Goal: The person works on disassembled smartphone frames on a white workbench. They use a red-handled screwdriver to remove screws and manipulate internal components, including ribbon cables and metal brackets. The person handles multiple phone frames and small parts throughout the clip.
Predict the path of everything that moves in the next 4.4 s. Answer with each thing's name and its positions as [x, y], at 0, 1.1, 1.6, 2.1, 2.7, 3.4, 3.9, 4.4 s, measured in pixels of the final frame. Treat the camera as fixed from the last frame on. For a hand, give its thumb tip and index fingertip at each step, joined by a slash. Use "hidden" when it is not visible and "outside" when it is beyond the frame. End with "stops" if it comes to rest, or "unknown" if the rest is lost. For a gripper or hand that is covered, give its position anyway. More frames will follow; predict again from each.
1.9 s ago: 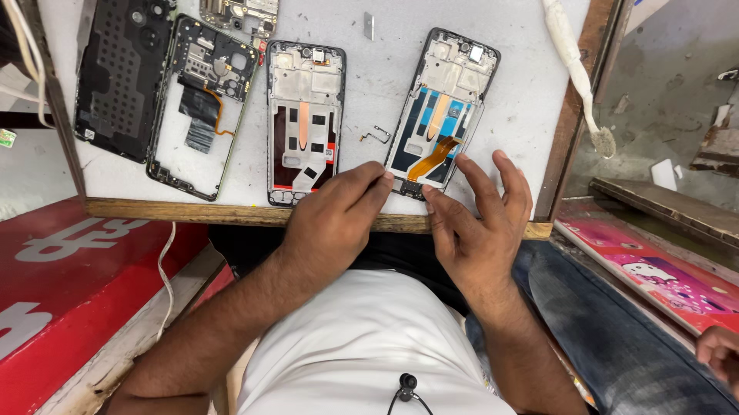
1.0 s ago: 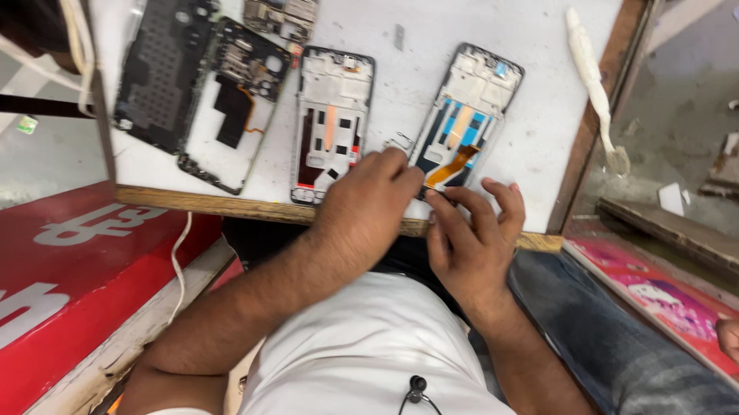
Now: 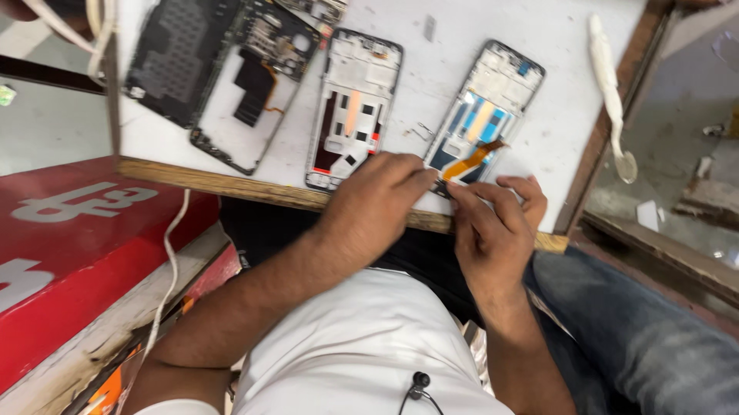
phone frame with blue panel and orange ribbon cable: [483, 120] [482, 130] [486, 125] [489, 122] [485, 125] [502, 139] [518, 157] [496, 145]
left hand: [409, 194]/[431, 172] [402, 178]/[416, 161] [412, 193]/[431, 174] [420, 195]/[431, 173] [435, 189]/[422, 170] [430, 215]/[425, 208] [438, 229]/[434, 217] [431, 219]/[433, 193]
right hand: [456, 202]/[451, 188] [484, 200]/[487, 193] [460, 197]/[461, 194] [450, 203]/[455, 192] [446, 207]/[450, 196] [484, 229]/[510, 188] [465, 239]/[463, 221] [497, 230]/[476, 202]

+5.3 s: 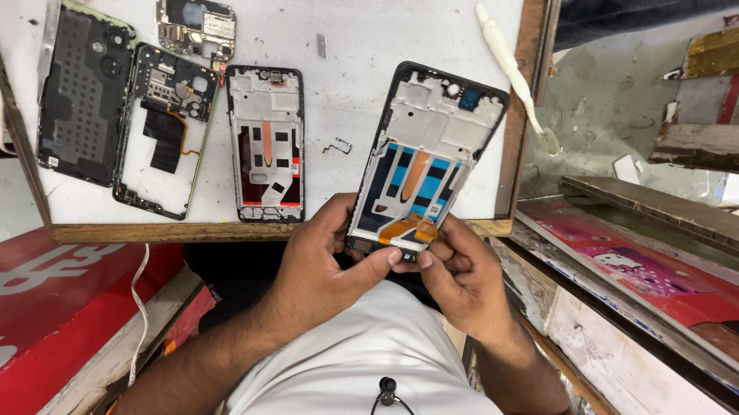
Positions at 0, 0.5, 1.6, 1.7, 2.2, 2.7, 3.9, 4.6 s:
phone frame with blue panel and orange ribbon cable: [425, 165] [430, 161] [417, 145] [415, 145] [375, 134] [391, 119] [429, 119] [418, 138]
left hand: [392, 255]/[380, 209] [402, 255]/[377, 182] [404, 225]/[389, 181] [405, 222]/[388, 174] [359, 207]/[344, 154] [371, 201]/[350, 140] [366, 236]/[382, 191] [257, 173]/[252, 142]
right hand: [426, 255]/[421, 207] [436, 262]/[415, 217] [424, 229]/[418, 203] [420, 224]/[413, 205] [416, 215]/[416, 172] [477, 189]/[474, 178] [385, 243]/[398, 199] [368, 246]/[391, 200]

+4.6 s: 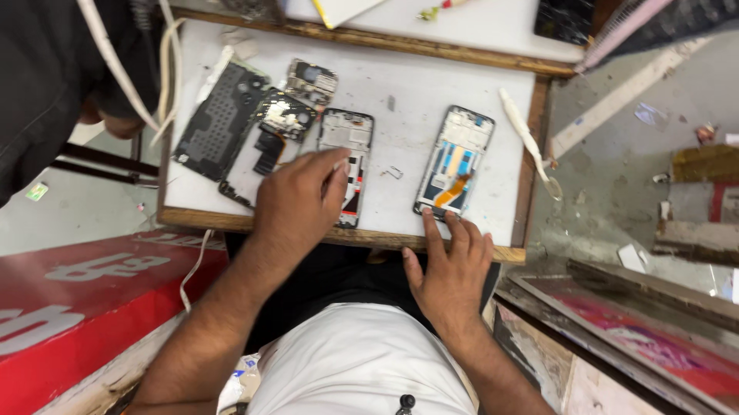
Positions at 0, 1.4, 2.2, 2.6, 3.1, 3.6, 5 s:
phone frame with red panel and white ribbon cable: [345, 163] [345, 163] [345, 163] [340, 167] [317, 137] [259, 126] [359, 167]
red-handled screwdriver: [453, 3] [301, 72] [200, 167] [349, 191] [327, 180] [264, 161] [264, 153]
left hand: [344, 171]/[344, 151] [323, 93]/[280, 38] [225, 176]/[214, 162] [368, 215]/[337, 185] [335, 193]/[318, 173] [285, 175]/[261, 161] [286, 162]/[285, 153]

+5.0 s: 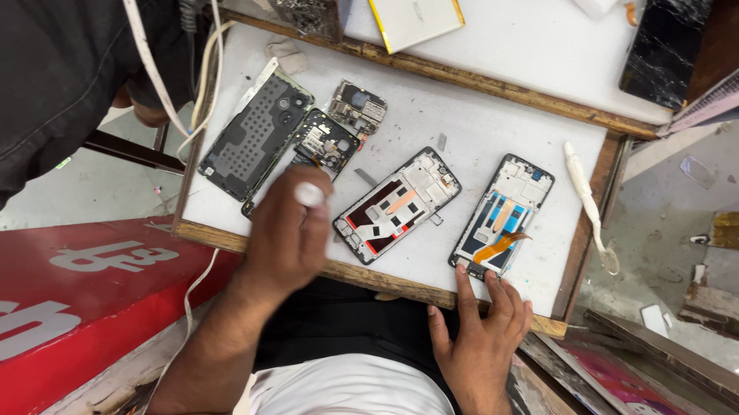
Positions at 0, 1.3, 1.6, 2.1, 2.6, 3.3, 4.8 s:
red-handled screwdriver: [308, 199] [318, 157] [369, 91] [316, 106] [278, 203] [149, 200] [277, 120]
black phone midframe with green rim: [307, 158] [307, 158] [307, 158] [307, 158] [297, 180] [202, 142] [260, 119]
phone motherboard: [358, 107] [358, 107] [370, 109] [340, 83] stops
left hand: [326, 202]/[325, 190] [339, 174]/[309, 153] [381, 132]/[347, 90] [339, 135]/[304, 103] [309, 234]/[267, 197] [223, 214]/[171, 183] [306, 126]/[242, 74]

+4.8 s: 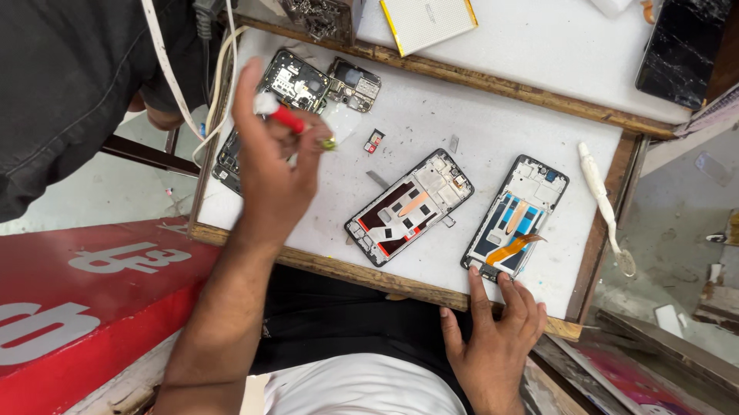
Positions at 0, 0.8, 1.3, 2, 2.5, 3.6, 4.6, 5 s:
red-handled screwdriver: [291, 120] [250, 201] [239, 184] [346, 139] [385, 112] [422, 88] [476, 245] [483, 252]
left hand: [319, 126]/[256, 74] [259, 209]/[253, 191] [265, 180]/[228, 152] [365, 148]/[338, 100] [400, 125]/[386, 75] [436, 104]/[431, 57] [488, 257]/[488, 222] [494, 264]/[499, 234]

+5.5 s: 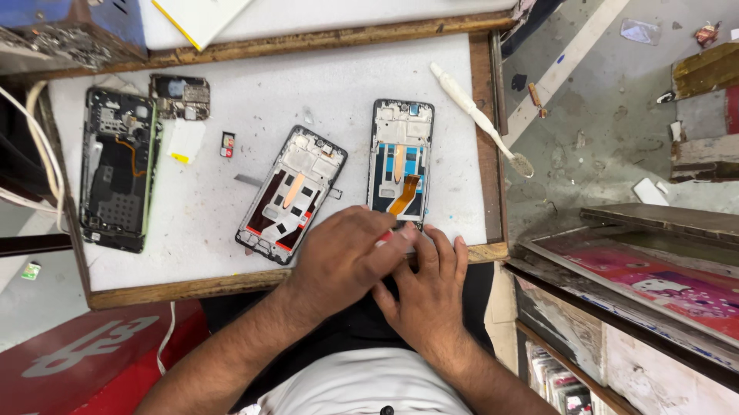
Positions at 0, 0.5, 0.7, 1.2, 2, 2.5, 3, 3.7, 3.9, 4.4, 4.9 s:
red-handled screwdriver: [387, 237] [402, 219] [402, 221] [404, 224] [405, 229] [409, 229] [413, 230] [405, 225] [403, 223] [398, 220] [175, 83]
left hand: [402, 244]/[404, 233] [410, 234]/[424, 217] [412, 234]/[432, 213] [406, 241]/[436, 222] [415, 242]/[435, 227] [408, 239]/[430, 218] [415, 239]/[445, 223] [409, 242]/[436, 218] [408, 244]/[437, 228] [408, 239]/[429, 208] [205, 88]/[138, 46]

